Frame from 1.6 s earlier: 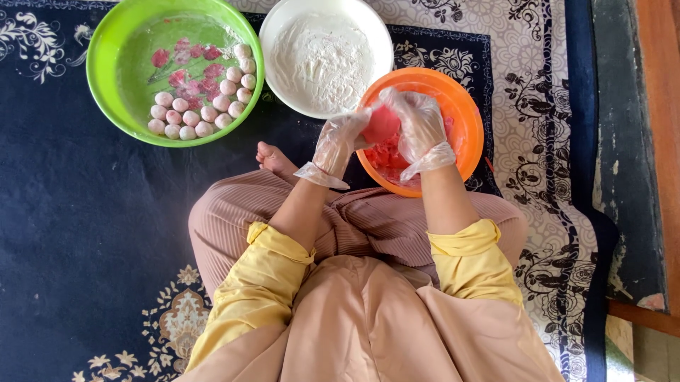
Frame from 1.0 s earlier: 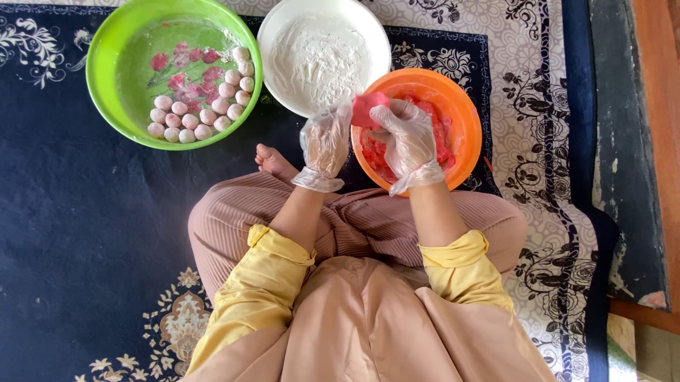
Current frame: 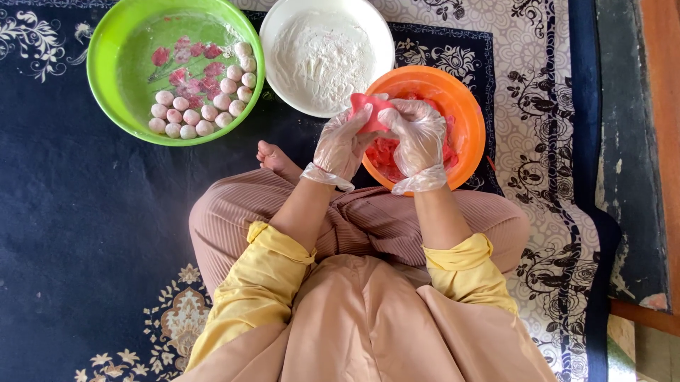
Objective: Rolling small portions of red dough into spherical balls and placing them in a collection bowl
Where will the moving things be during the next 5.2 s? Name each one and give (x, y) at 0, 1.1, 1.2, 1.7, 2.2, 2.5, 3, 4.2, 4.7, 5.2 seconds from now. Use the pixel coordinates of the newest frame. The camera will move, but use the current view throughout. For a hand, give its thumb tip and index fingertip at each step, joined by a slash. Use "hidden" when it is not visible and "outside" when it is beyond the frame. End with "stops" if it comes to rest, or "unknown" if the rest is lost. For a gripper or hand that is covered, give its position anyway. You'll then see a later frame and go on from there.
small piece of red dough: (371, 111) (381, 120) (380, 121) (380, 136) (381, 126) (375, 116) (376, 110) (370, 95) (362, 103) (372, 109)
left hand: (372, 106)/(375, 103) (372, 103)/(382, 105) (372, 107)/(378, 108) (381, 118)/(382, 122) (367, 121)/(366, 128) (377, 115)/(377, 118) (368, 110)/(371, 105) (364, 118)/(372, 108) (357, 98)/(363, 93) (375, 116)/(373, 102)
right hand: (381, 107)/(387, 104) (383, 92)/(385, 109) (382, 93)/(385, 112) (360, 109)/(366, 104) (380, 93)/(378, 107) (365, 102)/(372, 98) (401, 82)/(386, 93) (362, 108)/(370, 127) (373, 110)/(373, 123) (384, 90)/(388, 99)

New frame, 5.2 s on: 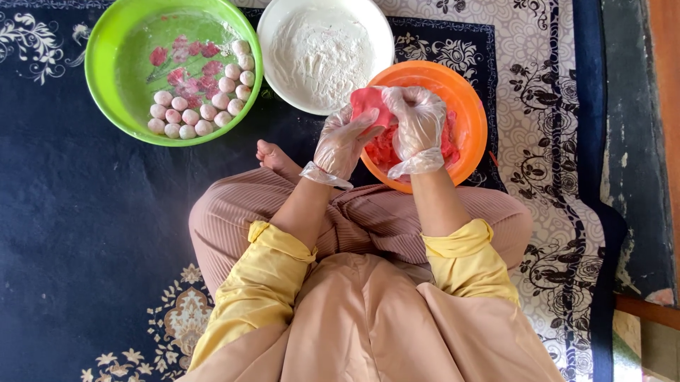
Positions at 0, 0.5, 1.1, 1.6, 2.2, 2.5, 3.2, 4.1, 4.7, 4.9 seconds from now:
small piece of red dough: (371, 106) (371, 101) (373, 106) (373, 106) (372, 113) (362, 120) (365, 112) (373, 121) stops
left hand: (373, 113)/(371, 98) (369, 110)/(363, 97) (387, 120)/(368, 95) (374, 115)/(374, 96) (373, 118)/(374, 101) (365, 124)/(361, 80) (366, 107)/(363, 105) (377, 104)/(378, 109) (377, 97)/(379, 116) (379, 104)/(383, 121)
right hand: (383, 86)/(386, 95) (377, 102)/(385, 102) (375, 93)/(377, 98) (401, 100)/(395, 93) (369, 111)/(368, 98) (365, 123)/(365, 106) (370, 119)/(366, 99) (367, 119)/(374, 105) (365, 126)/(374, 115) (370, 118)/(383, 117)

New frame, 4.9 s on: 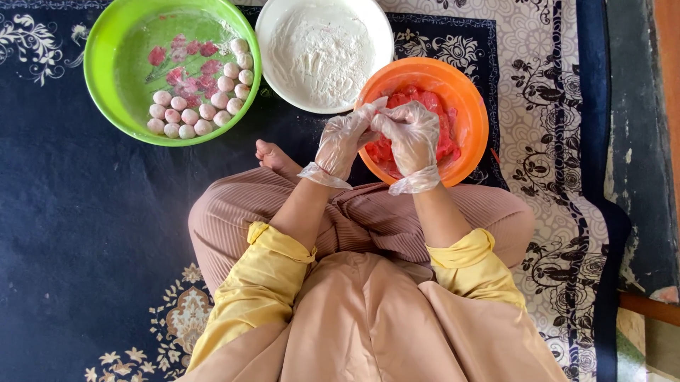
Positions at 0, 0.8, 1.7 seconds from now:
small piece of red dough: (375, 122) (377, 125) (364, 113)
left hand: (376, 103)/(380, 120) (378, 112)/(379, 113) (360, 98)/(368, 100)
right hand: (368, 117)/(381, 116) (385, 106)/(382, 106) (371, 121)/(376, 101)

